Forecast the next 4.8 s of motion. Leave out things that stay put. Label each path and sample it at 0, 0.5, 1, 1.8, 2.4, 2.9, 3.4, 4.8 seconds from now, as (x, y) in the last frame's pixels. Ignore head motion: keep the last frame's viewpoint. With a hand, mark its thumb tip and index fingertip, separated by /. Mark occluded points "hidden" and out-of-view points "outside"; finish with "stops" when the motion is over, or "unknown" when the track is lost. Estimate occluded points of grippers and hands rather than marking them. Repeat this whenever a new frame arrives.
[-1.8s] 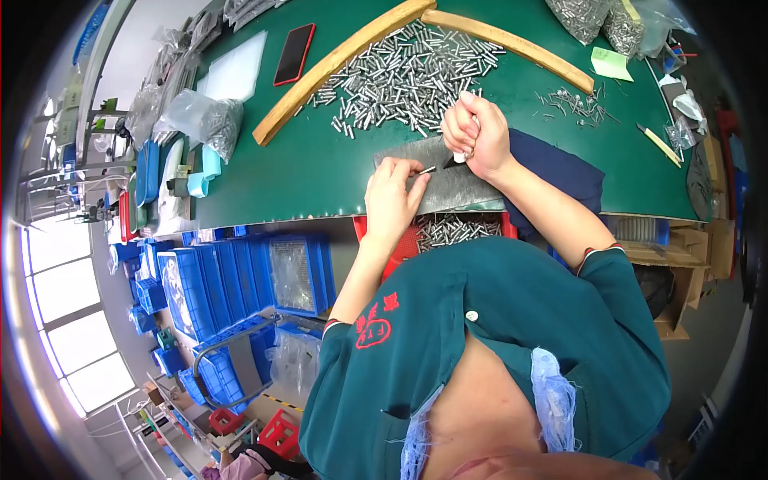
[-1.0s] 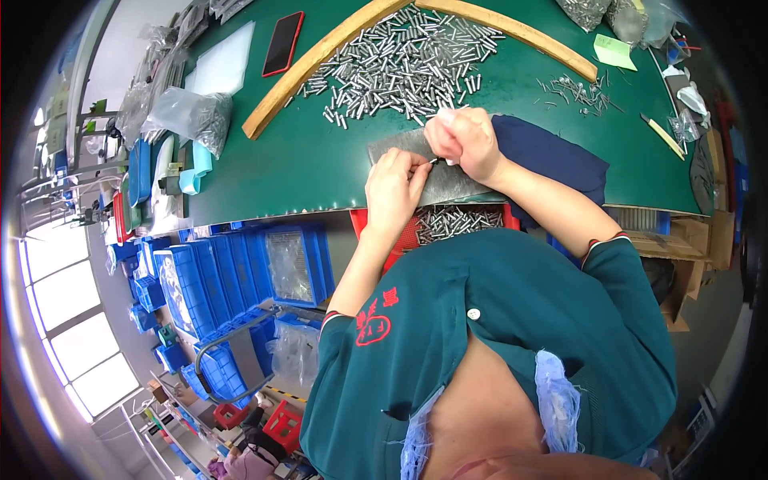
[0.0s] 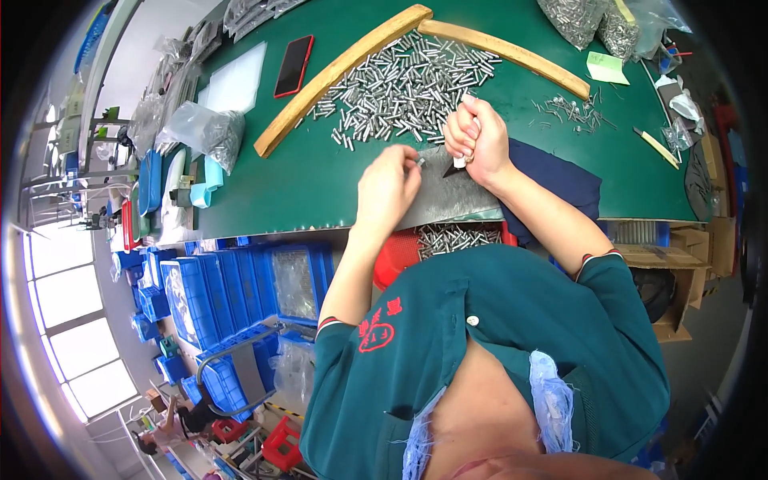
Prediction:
white-handled deburring knife: (460, 161) (457, 168) (453, 174) (460, 161) (452, 172) (446, 174) (454, 164) (458, 160)
small metal tube: (418, 163) (432, 183) (435, 188) hidden hidden hidden hidden hidden
small metal tube: hidden hidden hidden (409, 147) (428, 184) (428, 183) hidden hidden
left hand: (416, 170)/(411, 159) (428, 189)/(422, 188) (431, 193)/(424, 191) (407, 152)/(400, 153) (424, 191)/(417, 191) (423, 189)/(416, 187) (399, 139)/(394, 135) (418, 168)/(417, 161)
right hand: (468, 96)/(480, 134) (463, 105)/(477, 146) (450, 119)/(465, 159) (469, 96)/(480, 134) (458, 111)/(472, 152) (435, 120)/(448, 156) (455, 99)/(472, 137) (467, 94)/(478, 130)

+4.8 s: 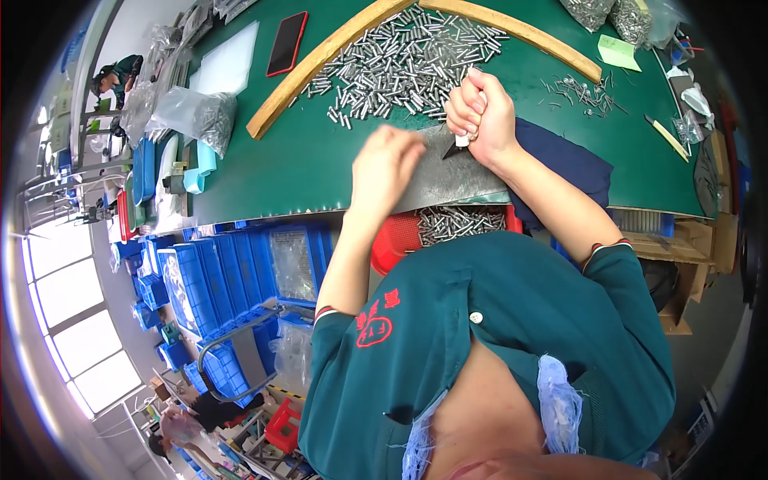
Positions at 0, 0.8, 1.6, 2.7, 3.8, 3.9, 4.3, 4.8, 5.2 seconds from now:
white-handled deburring knife: (462, 139) (461, 145) (463, 138) (446, 156) (469, 141) (466, 144) (463, 146) (457, 154) (466, 140)
left hand: (419, 148)/(418, 140) (432, 167)/(427, 163) (419, 124)/(418, 116) (431, 164)/(425, 162) (439, 169)/(436, 160) (439, 167)/(435, 159) (434, 167)/(427, 165) (435, 167)/(428, 165) (430, 130)/(427, 125)
right hand: (473, 70)/(484, 109) (470, 80)/(483, 125) (474, 72)/(485, 110) (439, 136)/(454, 167) (483, 72)/(491, 114) (475, 76)/(487, 118) (473, 82)/(485, 126) (457, 101)/(472, 143) (476, 72)/(487, 113)

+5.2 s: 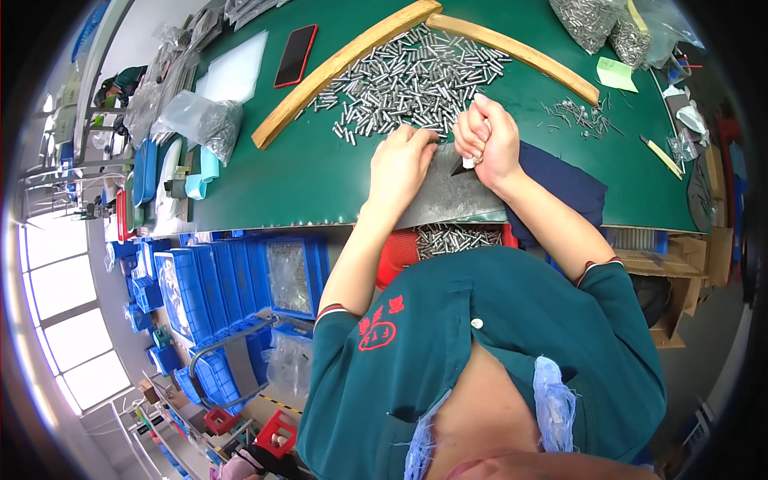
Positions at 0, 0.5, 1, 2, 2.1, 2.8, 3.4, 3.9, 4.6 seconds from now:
left hand: (433, 150)/(431, 144) (430, 183)/(434, 178) (433, 189)/(426, 187) (435, 136)/(432, 132) (435, 138)/(432, 134) (438, 182)/(430, 180) (432, 136)/(426, 130) (435, 183)/(429, 182) (440, 191)/(433, 187)
right hand: (481, 95)/(489, 135) (479, 96)/(488, 138) (470, 107)/(483, 151) (484, 94)/(490, 133) (485, 95)/(490, 134) (478, 116)/(488, 160) (482, 96)/(490, 135) (473, 106)/(485, 148) (467, 121)/(478, 161)

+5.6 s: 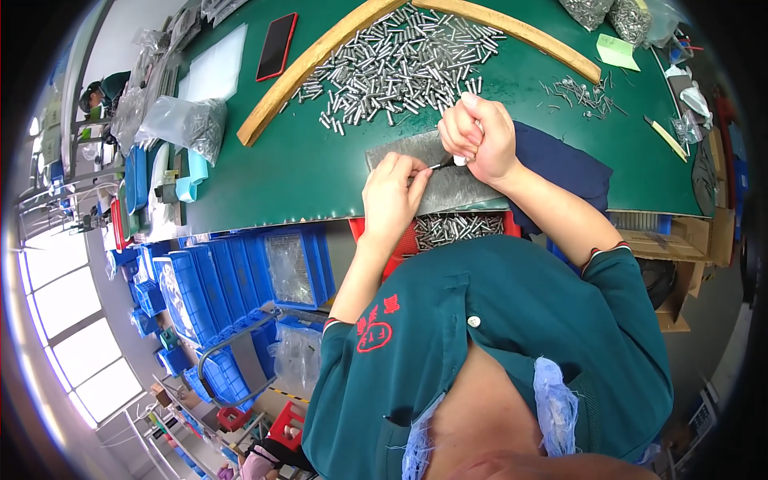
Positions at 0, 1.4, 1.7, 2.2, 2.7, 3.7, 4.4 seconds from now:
small metal tube: hidden (394, 142) (420, 158) (432, 166) stops
left hand: (428, 174)/(419, 174) (405, 148)/(398, 138) (416, 160)/(412, 157) (429, 172)/(422, 170) (429, 173)/(422, 169) (432, 178)/(422, 179) (432, 177)/(422, 178)

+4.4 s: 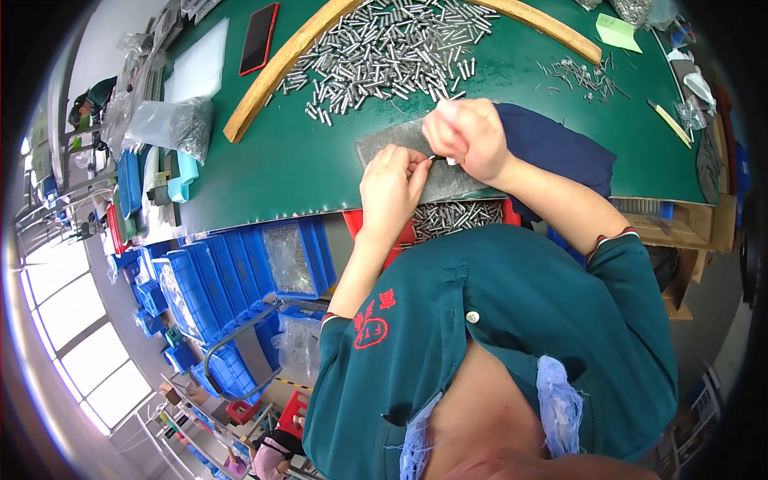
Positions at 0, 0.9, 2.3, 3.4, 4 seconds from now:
small metal tube: hidden hidden (412, 152) (438, 178) hidden
left hand: (426, 165)/(416, 166) (387, 103)/(380, 95) (415, 156)/(408, 155) (436, 183)/(429, 178) (386, 121)/(378, 111)
right hand: (444, 103)/(465, 147) (455, 72)/(474, 116) (455, 72)/(472, 119) (449, 84)/(472, 131) (449, 78)/(471, 124)

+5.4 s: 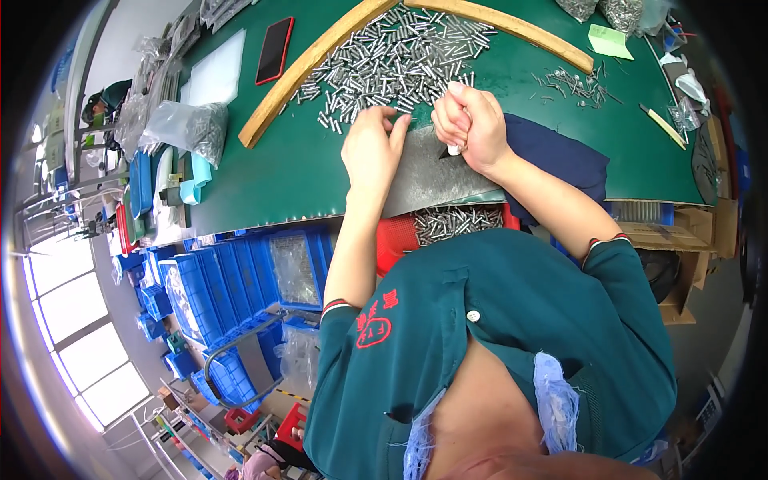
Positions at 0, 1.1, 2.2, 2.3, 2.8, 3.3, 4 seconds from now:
left hand: (412, 123)/(398, 120) (426, 171)/(417, 171) (431, 170)/(424, 166) (426, 170)/(419, 167) (424, 168)/(418, 167) (402, 124)/(398, 104) (440, 122)/(433, 93)
right hand: (455, 82)/(471, 125) (429, 141)/(451, 173) (455, 89)/(472, 132) (453, 93)/(471, 135) (439, 118)/(453, 154) (469, 81)/(481, 126) (481, 78)/(490, 121)

